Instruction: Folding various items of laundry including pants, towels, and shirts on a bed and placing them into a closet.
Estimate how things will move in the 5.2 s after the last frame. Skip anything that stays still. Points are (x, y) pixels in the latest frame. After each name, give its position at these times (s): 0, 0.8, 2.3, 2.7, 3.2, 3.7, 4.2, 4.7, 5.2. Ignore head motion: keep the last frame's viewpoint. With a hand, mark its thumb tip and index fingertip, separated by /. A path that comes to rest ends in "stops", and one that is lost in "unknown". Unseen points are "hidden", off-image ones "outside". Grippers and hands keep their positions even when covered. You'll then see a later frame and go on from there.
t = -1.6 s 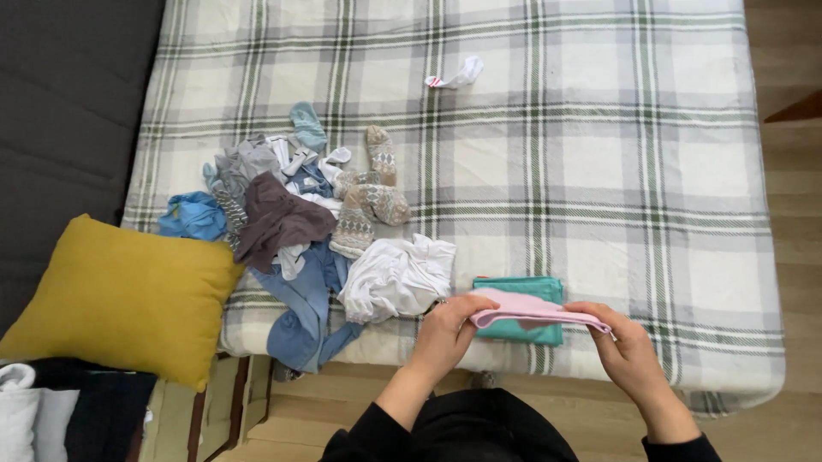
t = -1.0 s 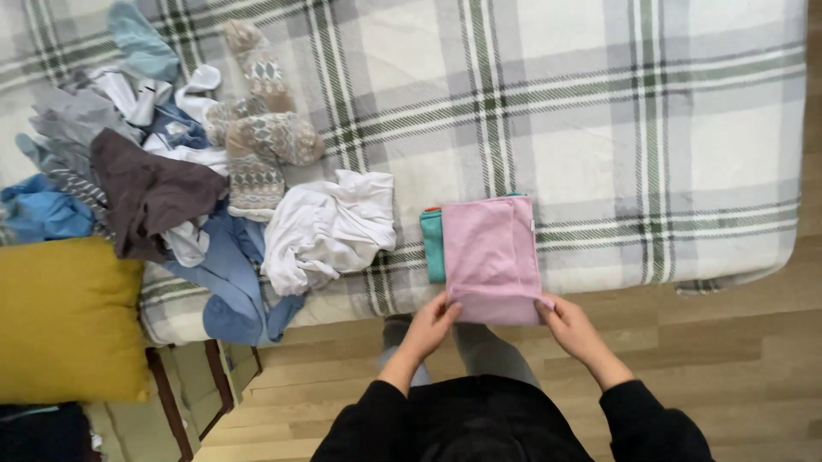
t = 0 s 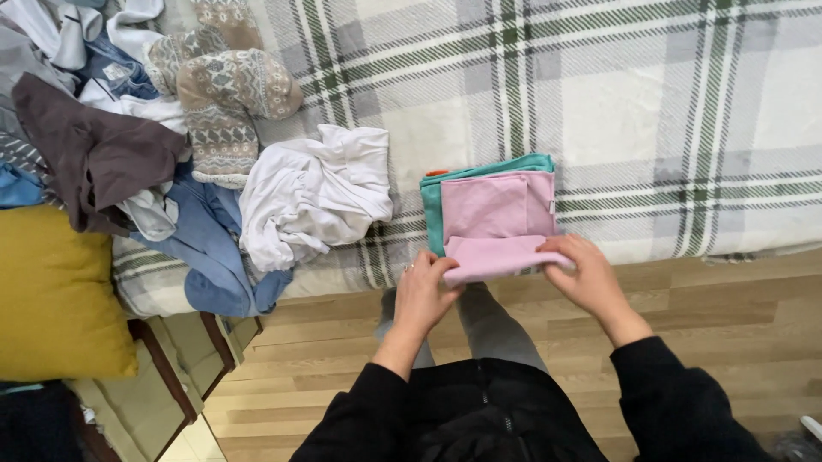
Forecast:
pink folded garment: (501, 231) (490, 216) (81, 412) outside outside outside outside stops
stack of folded clothes with teal top: (478, 177) (478, 177) (5, 402) outside outside outside outside stops
blue jeans: (212, 244) (212, 244) (212, 244) (212, 244) (212, 244) (212, 244) (212, 244) (223, 244) (155, 274)
crumpled white garment: (315, 195) (315, 195) (315, 195) (315, 195) (315, 195) (315, 195) (315, 195) (315, 195) (294, 175)
left hand: (466, 291)/(456, 260) (447, 221)/(435, 221) (55, 461)/(77, 429) outside outside outside (161, 311)/(175, 303) (231, 259)/(220, 263) (128, 334)/(134, 312)
right hand: (543, 268)/(537, 253) (532, 226)/(543, 217) (50, 453)/(71, 386) (64, 442)/(79, 425) (79, 409)/(100, 402) (79, 385)/(101, 377) (180, 322)/(190, 321) (248, 294)/(252, 272) (226, 217)/(238, 172)

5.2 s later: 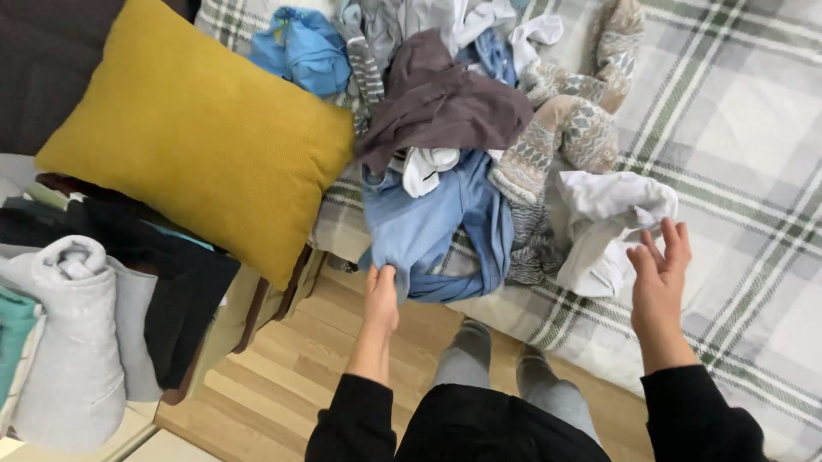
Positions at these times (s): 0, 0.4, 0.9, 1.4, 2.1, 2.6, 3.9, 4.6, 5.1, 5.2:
blue jeans: (434, 228) (453, 233) (604, 372) outside outside hidden hidden hidden hidden hidden
crumpled white garment: (611, 228) (689, 252) stops
left hand: (395, 265)/(396, 247) (458, 302)/(470, 307) outside unknown
right hand: (635, 248)/(661, 221) (693, 366)/(656, 347) (708, 375)/(691, 357) outside unknown

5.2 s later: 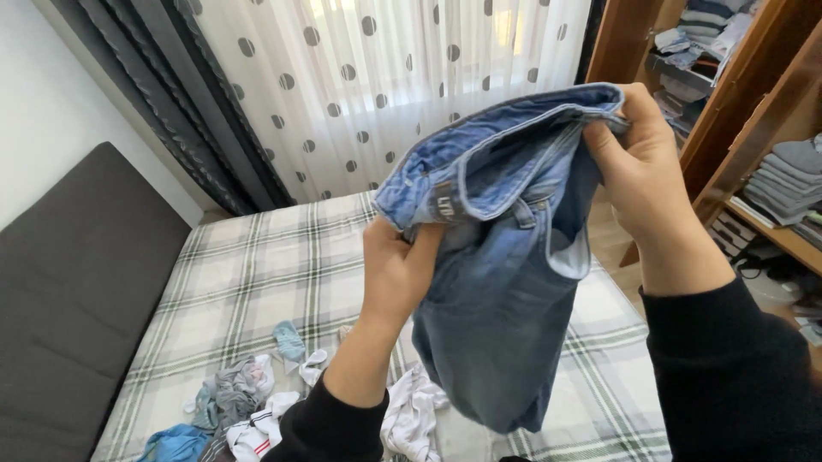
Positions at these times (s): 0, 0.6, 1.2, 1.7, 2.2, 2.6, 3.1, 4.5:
blue jeans: (501, 276) (514, 315) (508, 323) (516, 310) (608, 300) (572, 375) (538, 397) (565, 287)
left hand: (435, 211)/(419, 245) (464, 275)/(466, 282) (431, 286)/(403, 286) (490, 286)/(466, 244) (556, 327)/(578, 314) (553, 375)/(521, 340) (533, 347)/(524, 321) (457, 325)/(465, 316)
right hand: (581, 124)/(579, 115) (557, 182)/(558, 169) (559, 209)/(564, 198) (578, 185)/(583, 174) (556, 204)/(558, 199) (524, 272)/(517, 266) (506, 314)/(499, 311) (709, 136)/(715, 139)

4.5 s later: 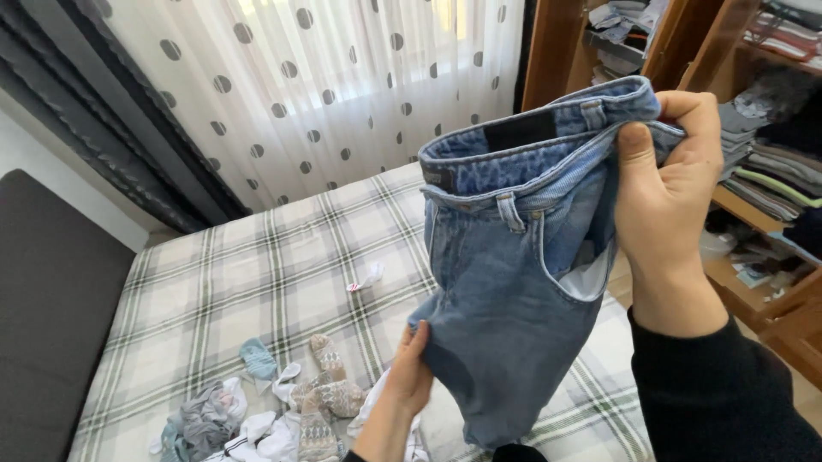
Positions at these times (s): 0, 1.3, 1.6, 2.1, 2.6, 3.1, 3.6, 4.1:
blue jeans: (520, 276) (593, 134) (525, 311) (489, 415) (485, 397) (489, 404) (487, 429) (490, 378)
left hand: (423, 324)/(431, 313) (428, 171)/(434, 155) (430, 316)/(437, 297) outside outside outside outside (431, 382)/(429, 378)
right hand: (637, 115)/(644, 116) outside/(809, 8) (641, 330)/(630, 336) outside (504, 458)/(525, 459) outside outside (538, 392)/(549, 383)

